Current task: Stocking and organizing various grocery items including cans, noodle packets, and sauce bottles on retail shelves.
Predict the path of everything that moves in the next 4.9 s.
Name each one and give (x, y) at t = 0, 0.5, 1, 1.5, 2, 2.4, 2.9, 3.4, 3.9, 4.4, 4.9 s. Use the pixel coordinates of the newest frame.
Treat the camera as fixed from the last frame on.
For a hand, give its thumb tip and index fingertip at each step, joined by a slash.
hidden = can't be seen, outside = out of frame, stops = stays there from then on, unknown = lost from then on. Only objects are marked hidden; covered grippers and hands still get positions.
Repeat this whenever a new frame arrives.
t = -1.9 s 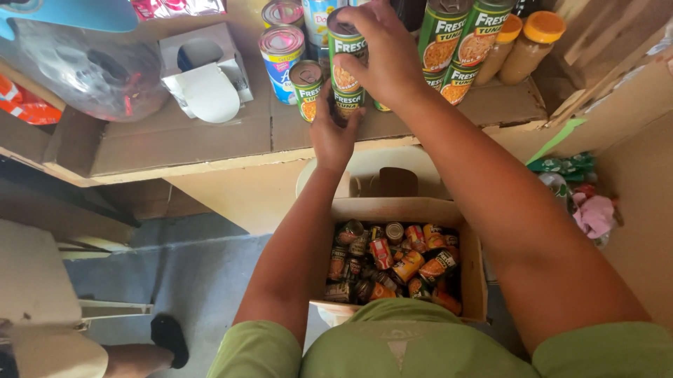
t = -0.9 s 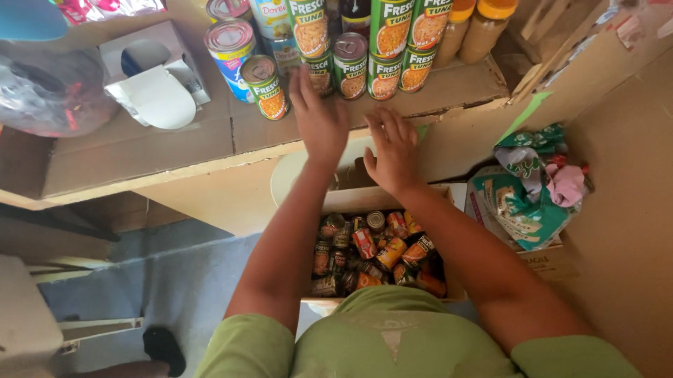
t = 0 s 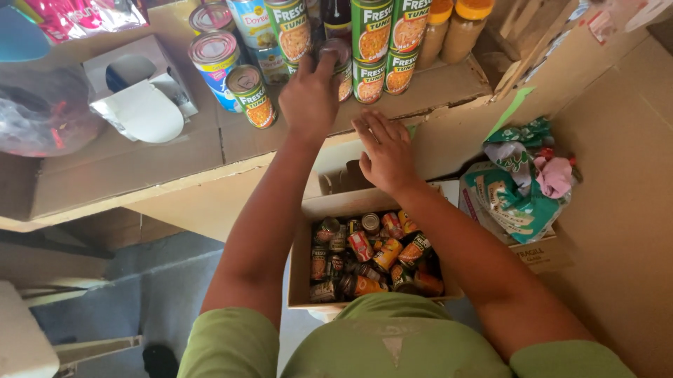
green Fresca tuna can: (252, 97) (252, 97) (252, 97) (252, 97) (265, 96) (270, 93) (254, 90) (259, 84) (262, 89) stops
green Fresca tuna can: (338, 68) (343, 89) (337, 82) (331, 76) stops
green Fresca tuna can: (371, 30) (371, 30) (371, 8) (368, 119) (351, 130) (286, 56) (237, 38) (248, 31) (236, 40) stops
green Fresca tuna can: (410, 24) (410, 24) (410, 24) (410, 24) (410, 24) (410, 24) (410, 24) (410, 24) (410, 24) (410, 24) (399, 8)
left hand: (340, 78)/(331, 54) (342, 92)/(341, 69) (386, 25)/outside (382, 130)/(339, 90) (276, 105)/(229, 93) (285, 114)/(254, 90) (283, 116)/(262, 96) (283, 114)/(258, 90) (287, 119)/(271, 107) (390, 137)/(385, 101) (390, 147)/(395, 111)
right hand: (366, 154)/(356, 120) (366, 151)/(359, 119) (372, 133)/(372, 92) (364, 158)/(369, 124) (343, 161)/(351, 128) (290, 105)/(301, 56) (252, 85)/(280, 37) (259, 85)/(285, 40) (362, 108)/(361, 98) (394, 50)/(429, 0) (382, 39)/outside

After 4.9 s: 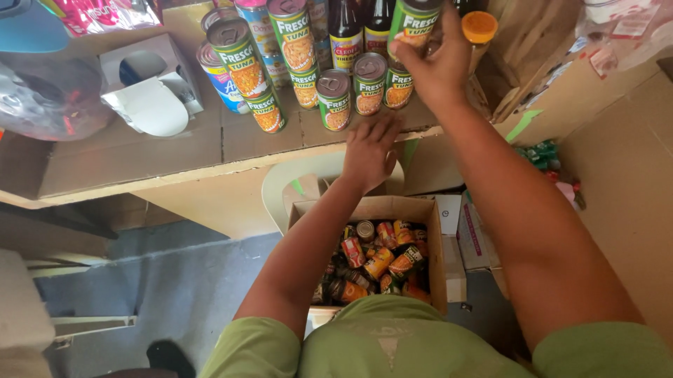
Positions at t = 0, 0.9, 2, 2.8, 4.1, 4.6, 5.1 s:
green Fresca tuna can: (414, 26) (375, 39) hidden hidden hidden hidden hidden
green Fresca tuna can: hidden hidden (316, 245) (316, 245) hidden (330, 243) (339, 241)
yellow and white labeled can: hidden hidden hidden hidden (380, 229) (372, 248) (372, 248)
left hand: (392, 153)/(401, 118) (373, 145)/(380, 138) (336, 261)/(333, 258) (321, 288)/(322, 275) (312, 254)/(310, 248) (328, 242)/(312, 239) (327, 233)/(314, 233)
right hand: (393, 45)/outside (362, 60)/(391, 4) (400, 267)/(396, 252) (392, 269)/(383, 250) (382, 265)/(377, 241) (373, 300)/(381, 274) (377, 307)/(380, 288)

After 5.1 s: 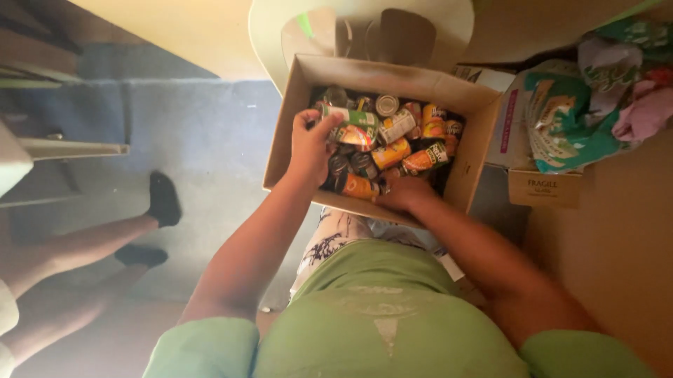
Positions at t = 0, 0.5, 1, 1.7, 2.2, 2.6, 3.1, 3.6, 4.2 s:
green Fresca tuna can: (351, 127) (353, 148) (380, 121) (361, 61) (316, 18) outside outside outside hidden
green Fresca tuna can: (385, 187) (392, 173) (457, 121) (470, 16) (412, 27) (388, 4) outside outside outside
left hand: (338, 117)/(319, 112) (350, 127)/(337, 120) (370, 86)/(352, 55) outside (358, 22)/outside outside outside outside (304, 2)/outside
right hand: (378, 200)/(385, 178) (391, 192)/(398, 160) (467, 153)/(479, 91) outside (391, 45)/outside (353, 52)/outside outside outside outside

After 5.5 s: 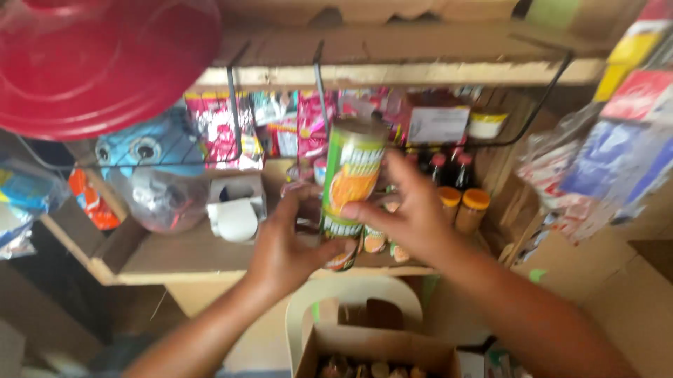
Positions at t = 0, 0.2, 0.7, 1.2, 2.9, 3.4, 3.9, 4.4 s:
green Fresca tuna can: (340, 239) (394, 130) outside outside hidden hidden hidden hidden
green Fresca tuna can: (338, 226) (338, 226) (338, 226) (338, 226) (338, 226) (338, 226) (344, 189) (320, 205)
green Fresca tuna can: (343, 247) (343, 247) (343, 247) hidden hidden hidden (343, 228) (324, 253)
green Fresca tuna can: (352, 170) outside outside outside hidden hidden hidden hidden
left hand: (350, 244)/(318, 187) (408, 127)/(382, 46) outside outside (372, 181)/(375, 173) (329, 226)/(327, 206) (343, 224)/(344, 203) (323, 244)/(318, 223)
right hand: (347, 211)/(361, 147) (411, 63)/outside outside outside unknown

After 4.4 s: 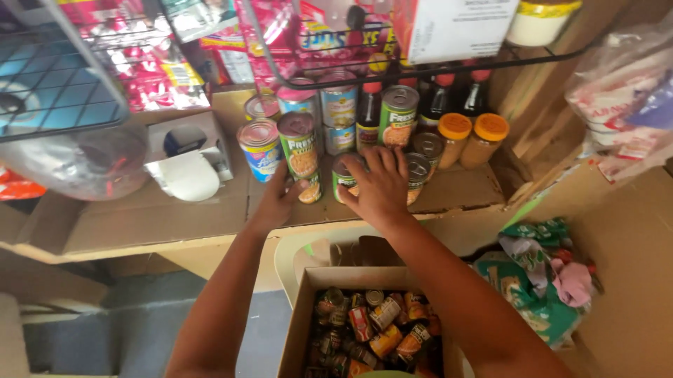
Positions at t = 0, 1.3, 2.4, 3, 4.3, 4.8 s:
green Fresca tuna can: (299, 145) hidden outside outside hidden hidden
green Fresca tuna can: (308, 187) outside outside outside hidden hidden

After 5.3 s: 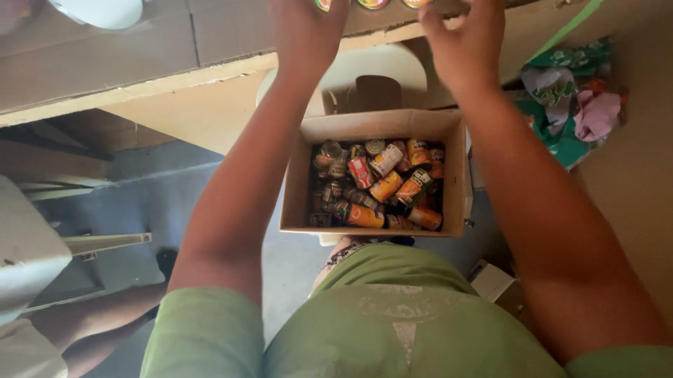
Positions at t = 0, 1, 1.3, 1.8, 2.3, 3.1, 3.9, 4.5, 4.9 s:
green Fresca tuna can: (372, 3) outside outside outside outside outside hidden hidden hidden
green Fresca tuna can: (324, 4) outside outside outside outside outside hidden hidden hidden
green Fresca tuna can: (416, 3) outside outside outside outside outside hidden hidden hidden
left hand: outside (323, 38)/outside (376, 31)/outside outside outside unknown
right hand: (423, 18)/outside (335, 29)/outside (356, 24)/outside (442, 20)/outside outside unknown

